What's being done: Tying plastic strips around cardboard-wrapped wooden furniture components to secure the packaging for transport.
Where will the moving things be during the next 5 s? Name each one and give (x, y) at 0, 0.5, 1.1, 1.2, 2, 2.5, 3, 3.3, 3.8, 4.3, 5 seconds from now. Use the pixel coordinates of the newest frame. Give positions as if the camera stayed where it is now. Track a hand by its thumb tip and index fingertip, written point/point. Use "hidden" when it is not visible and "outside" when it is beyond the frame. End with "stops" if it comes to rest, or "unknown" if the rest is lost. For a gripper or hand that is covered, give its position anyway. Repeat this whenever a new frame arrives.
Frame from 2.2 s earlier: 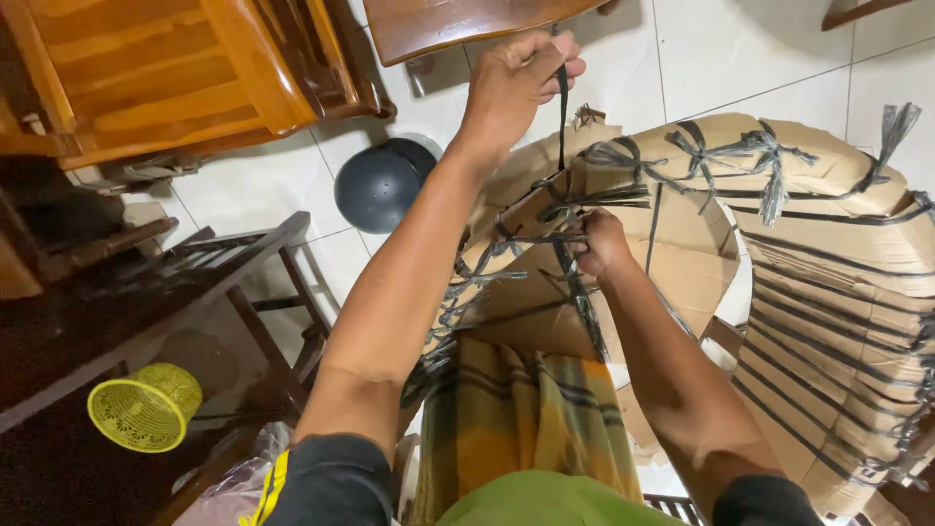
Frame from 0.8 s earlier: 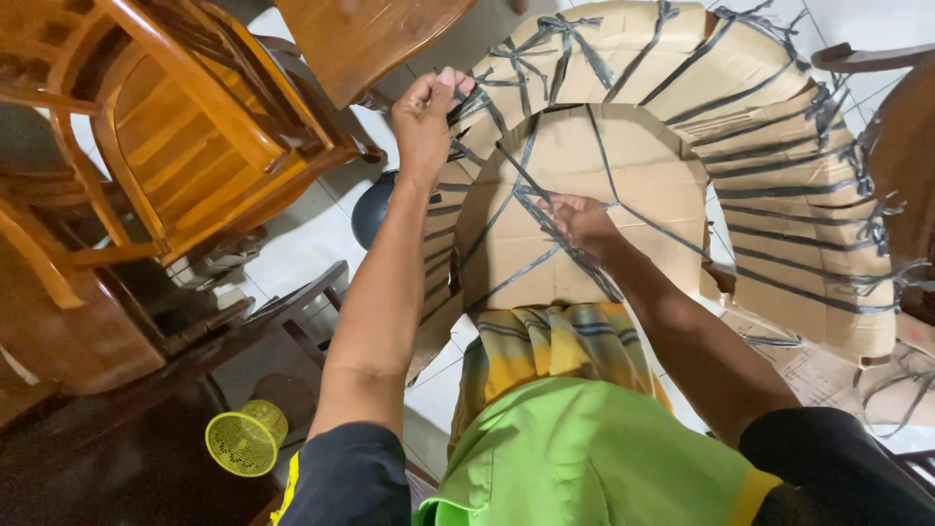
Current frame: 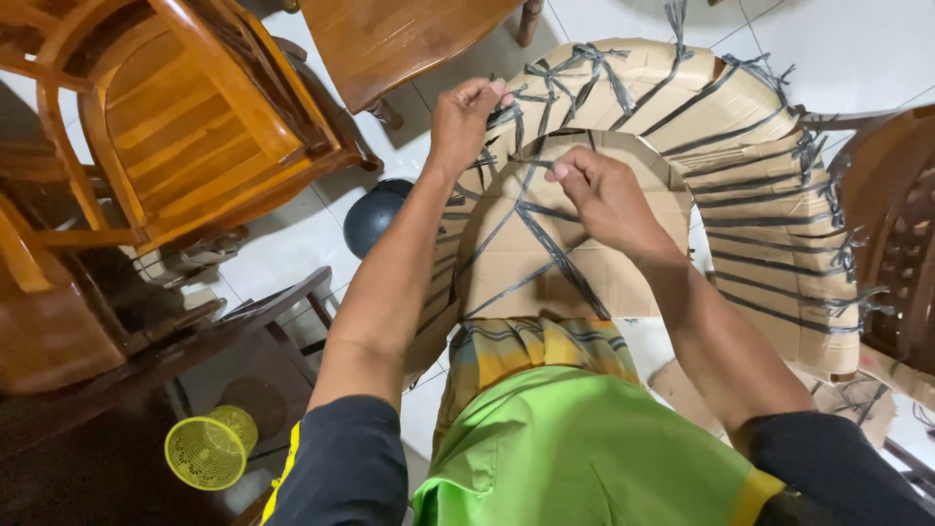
black plastic strip: (523, 159) (502, 97) (490, 89) (490, 91) (490, 86) (502, 77) (497, 79) (496, 85) (485, 84) (489, 85) (487, 100)
left hand: (500, 83)/(512, 97) (502, 85)/(501, 105) (492, 63)/(485, 106) (490, 63)/(482, 106) (488, 63)/(489, 109) (497, 66)/(488, 102) (499, 70)/(496, 97) (496, 58)/(473, 90) (494, 54)/(479, 91) (497, 56)/(480, 90) (464, 110)/(475, 94)
right hand: (557, 166)/(550, 183) (501, 59)/(513, 85) (506, 67)/(499, 55) (495, 86)/(491, 64) (500, 56)/(505, 71) (536, 47)/(539, 64) (501, 100)/(502, 55) (492, 92)/(508, 82) (495, 89)/(492, 78) (510, 107)/(498, 101) (497, 103)/(492, 103)

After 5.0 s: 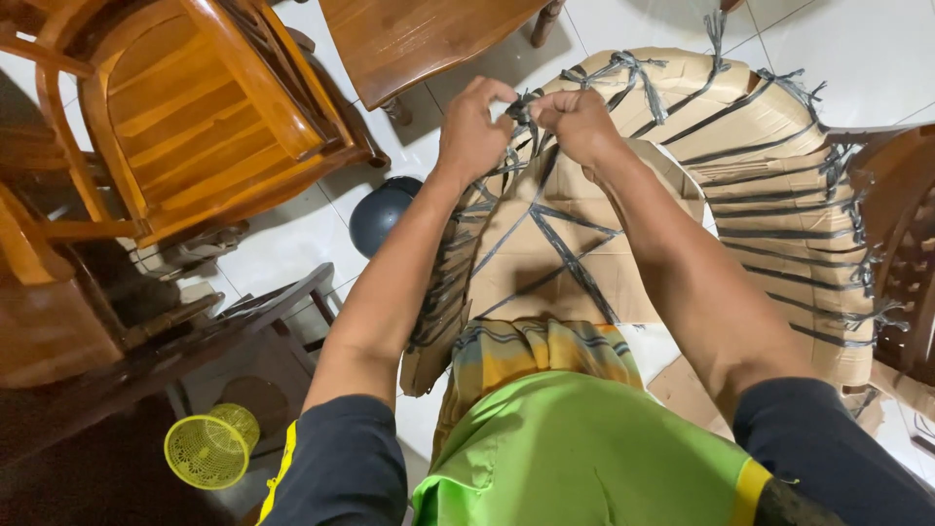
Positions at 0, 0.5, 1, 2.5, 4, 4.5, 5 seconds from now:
black plastic strip: (523, 110) (530, 109) (534, 113) (541, 99) (531, 103) (529, 103) (532, 111)
left hand: (501, 119)/(513, 103) (519, 117)/(511, 115) (498, 102)/(482, 124) (545, 102)/(539, 116) (519, 108)/(527, 73) (519, 108)/(527, 72) (517, 108)/(524, 109)
right hand: (532, 112)/(527, 113) (538, 110)/(532, 112) (570, 126)/(573, 143) (549, 95)/(549, 115) (545, 108)/(534, 98) (543, 113)/(532, 111) (538, 110)/(533, 119)

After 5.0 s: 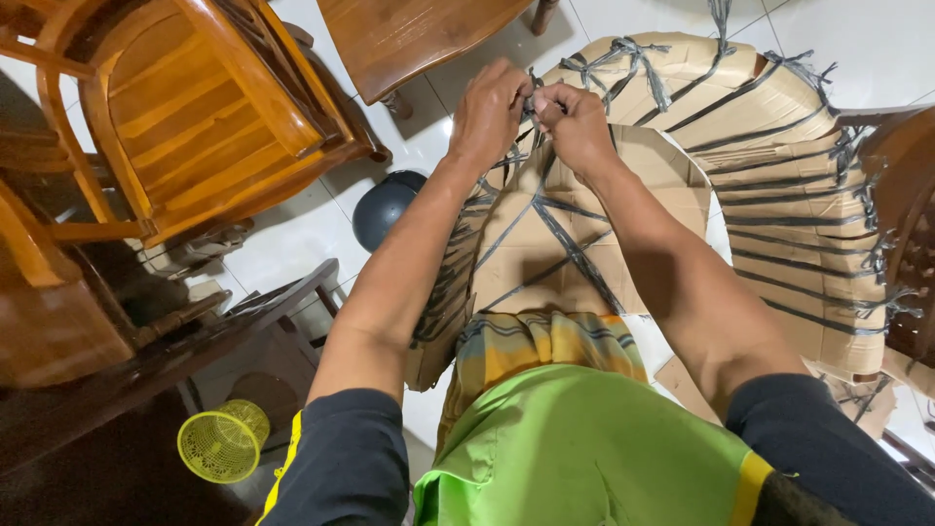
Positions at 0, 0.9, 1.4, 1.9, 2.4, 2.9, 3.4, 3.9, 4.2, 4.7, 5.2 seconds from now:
cardboard-wrapped chair: (606, 231) (606, 231) (631, 229) (656, 230) (645, 243) (616, 223) (595, 217) (587, 214) (636, 194) stops
black plastic strip: (530, 102) (538, 108) (546, 114) hidden hidden hidden hidden hidden hidden hidden hidden
carved wooden chair: (907, 219) (907, 219) (907, 219) (907, 219) (907, 219) (907, 219) (907, 219) (907, 219) (907, 219) (907, 219) outside
left hand: (515, 100)/(522, 101) (517, 98)/(513, 108) (507, 112)/(502, 100) (489, 215)/(446, 174) (472, 211)/(443, 189) (459, 202)/(425, 185) (459, 196)/(420, 166) (500, 226)/(472, 198) (700, 334)/(700, 304) outside outside
right hand: (536, 101)/(532, 111) (560, 98)/(565, 120) (584, 136)/(585, 149) (678, 301)/(672, 303) (672, 317)/(665, 315) (675, 383)/(667, 378) (647, 434)/(638, 431) (692, 445)/(687, 437) (724, 452)/(719, 444) (768, 490)/(760, 484) (779, 471)/(771, 465)

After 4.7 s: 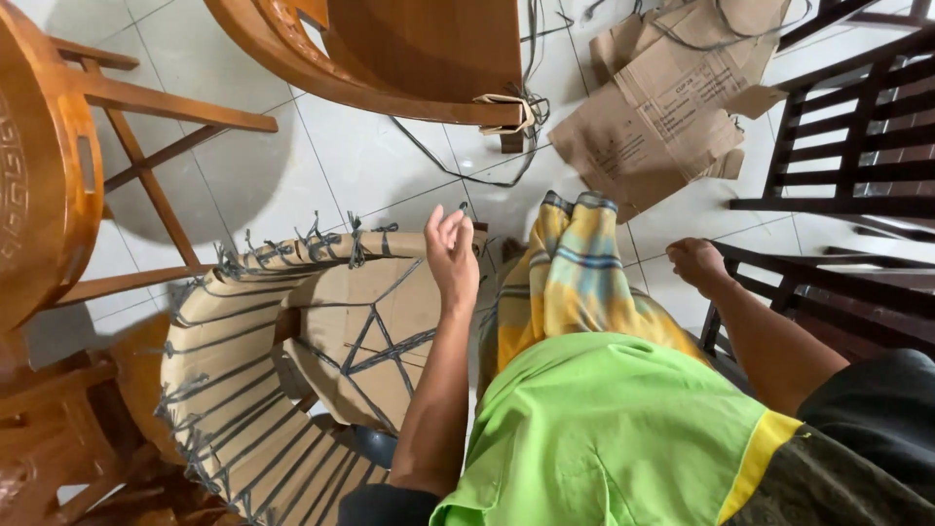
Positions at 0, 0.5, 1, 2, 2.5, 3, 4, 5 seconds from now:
carved wooden chair: (387, 51) (379, 50) (374, 17) (424, 1) hidden hidden outside outside
flattened cardboard box: (665, 117) (665, 117) (665, 117) (665, 117) (667, 47) (691, 32) outside outside
left hand: (466, 220)/(438, 208) (460, 105)/(445, 130) (439, 95)/(407, 125) (433, 82)/(405, 103) unknown
right hand: (669, 252)/(670, 249) (642, 239)/(644, 237) (655, 210)/(656, 210) (658, 78)/(655, 73) (634, 30)/(613, 15) (661, 54)/(658, 55) outside outside

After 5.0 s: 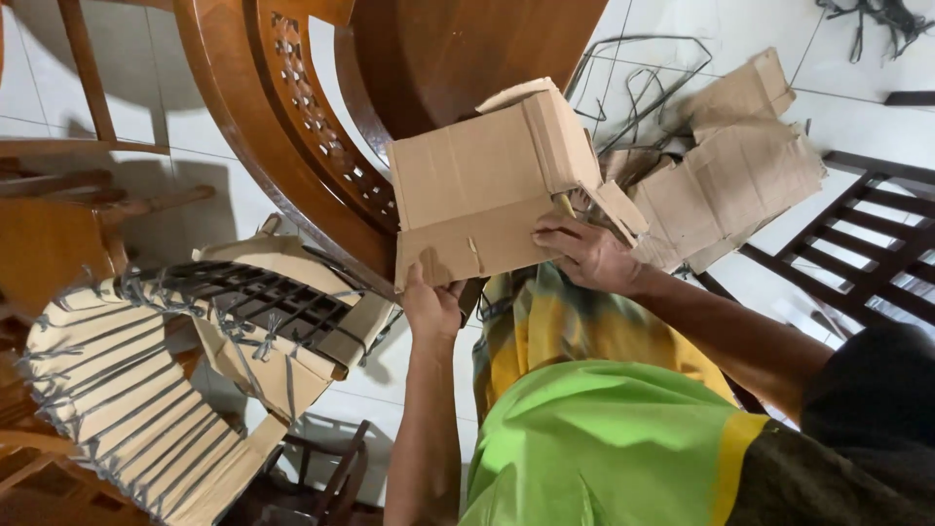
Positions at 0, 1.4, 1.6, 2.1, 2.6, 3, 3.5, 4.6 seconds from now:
carved wooden chair: (358, 95) (358, 95) (358, 95) (358, 95) (357, 148) (359, 150) (345, 157) (342, 178)
flattened cardboard box: (497, 190) (503, 98) (503, 96) (555, 102) (532, 85) (512, 81) (494, 79) (465, 72)
left hand: (415, 261)/(420, 259) (324, 118)/(347, 121) (317, 89)/(329, 81) (353, 169)/(309, 156) (327, 208)/(261, 204) (323, 204)/(261, 202) (324, 201)/(259, 198) (304, 180)/(233, 176)
right hand: (549, 249)/(532, 239) (613, 16)/(573, 45) (644, 16)/(612, 47) (671, 16)/(658, 32) (616, 40)/(615, 51) (553, 46)/(570, 57) (557, 80)/(564, 87) (513, 131)/(525, 124)

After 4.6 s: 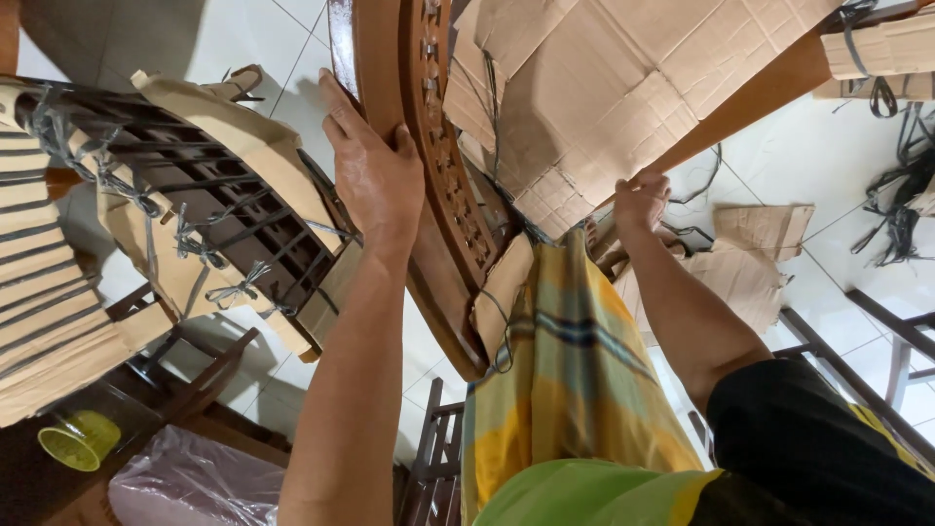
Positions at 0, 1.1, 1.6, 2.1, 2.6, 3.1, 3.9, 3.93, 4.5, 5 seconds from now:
carved wooden chair: (438, 146) (454, 156) (435, 151) (437, 150) (462, 140) (473, 142) (484, 152) (485, 154) (494, 170) (489, 170)
flattened cardboard box: (614, 88) (612, 94) (612, 94) (602, 107) (593, 112) (591, 125) (623, 141) (623, 141) (612, 145) (607, 146)
black plastic strip: (492, 117) (542, 97) (532, 111) (599, 145) stops
right hand: (617, 179)/(632, 179) (543, 113)/(534, 93) (551, 115)/(536, 119) (644, 159)/(679, 142) (650, 146)/(663, 161) (631, 192)/(625, 209) (661, 230)/(654, 237) (664, 227)/(658, 236) (668, 225)/(668, 232) (649, 256)/(658, 228)

